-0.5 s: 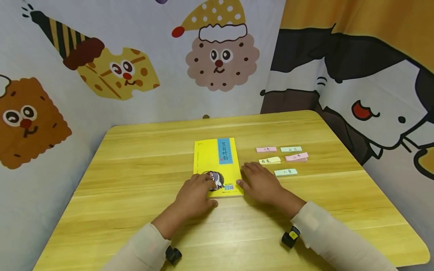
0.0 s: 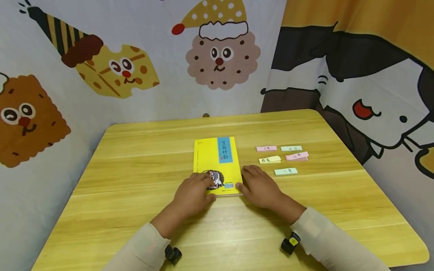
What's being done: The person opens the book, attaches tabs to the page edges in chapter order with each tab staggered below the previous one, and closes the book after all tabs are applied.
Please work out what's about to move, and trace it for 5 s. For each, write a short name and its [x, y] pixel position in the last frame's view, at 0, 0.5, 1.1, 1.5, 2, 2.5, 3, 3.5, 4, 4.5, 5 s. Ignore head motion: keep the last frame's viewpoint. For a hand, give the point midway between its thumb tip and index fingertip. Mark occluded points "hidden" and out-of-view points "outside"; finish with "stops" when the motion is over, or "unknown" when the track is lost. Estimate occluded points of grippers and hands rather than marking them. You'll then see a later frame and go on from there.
yellow paperback book: [217, 166] [216, 163] [215, 166] [211, 166] [197, 165] [194, 167] stops
left hand: [215, 192] [220, 183] [200, 167] [189, 164] [196, 188] [204, 194] [207, 196] [207, 197] [208, 193] [195, 168] [188, 164]
right hand: [240, 178] [236, 169] [221, 179] [227, 187] [228, 188] [229, 188] [231, 190] [234, 188] [226, 180] [229, 173] [231, 183]

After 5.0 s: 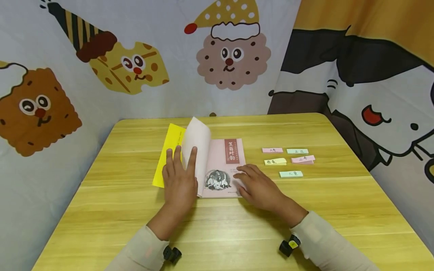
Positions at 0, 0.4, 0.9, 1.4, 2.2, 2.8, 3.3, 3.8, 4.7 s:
left hand: [195, 162] [202, 174] [205, 187] [203, 185] [209, 190] [210, 188] [204, 169] [190, 164] [206, 186]
right hand: [237, 183] [237, 186] [237, 190] [236, 192] [241, 189] [235, 182] [237, 175] [236, 192] [237, 194]

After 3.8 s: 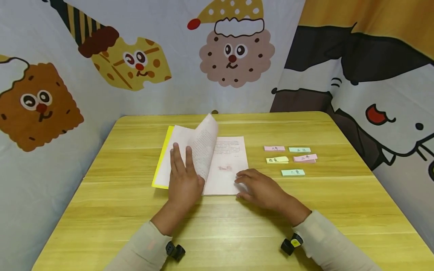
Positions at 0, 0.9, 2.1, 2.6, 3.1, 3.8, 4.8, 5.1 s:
left hand: [192, 162] [207, 183] [214, 188] [213, 184] [201, 164] [198, 168] [204, 184] [208, 184]
right hand: [238, 190] [239, 192] [240, 184] [243, 171] [243, 186] stops

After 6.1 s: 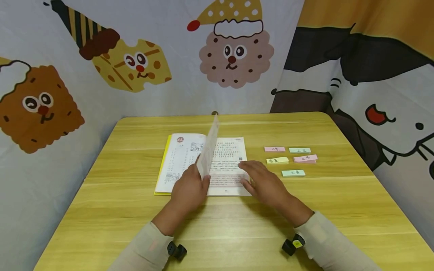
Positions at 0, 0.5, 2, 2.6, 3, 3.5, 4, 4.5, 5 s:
left hand: [204, 170] [195, 163] [204, 184] [212, 187] [212, 189] [210, 186] [201, 168] [192, 163] [193, 165]
right hand: [241, 174] [239, 186] [241, 192] [242, 192] [243, 186] [241, 175] [244, 182] [245, 187] [245, 187]

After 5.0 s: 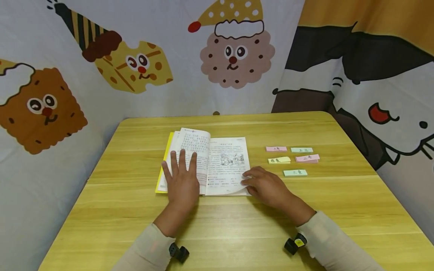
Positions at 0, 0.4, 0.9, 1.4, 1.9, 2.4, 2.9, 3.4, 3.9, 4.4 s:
left hand: [195, 166] [208, 176] [215, 189] [213, 184] [202, 164] [196, 165] [202, 173] [208, 187] [213, 188] [213, 188]
right hand: [246, 187] [247, 187] [246, 184] [243, 176] [243, 183] [243, 186] [244, 188] [244, 188] [261, 177] [286, 161]

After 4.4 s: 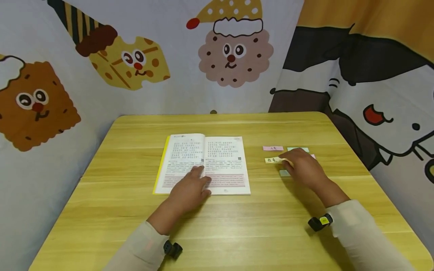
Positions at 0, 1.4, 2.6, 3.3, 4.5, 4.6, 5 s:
pink handwritten sticky tab: [313, 157] [295, 159] [280, 152] [263, 149] [247, 146] [246, 146] [244, 144]
right hand: [283, 161] [298, 158] [282, 150] [264, 149] [246, 146] [245, 146] [243, 144]

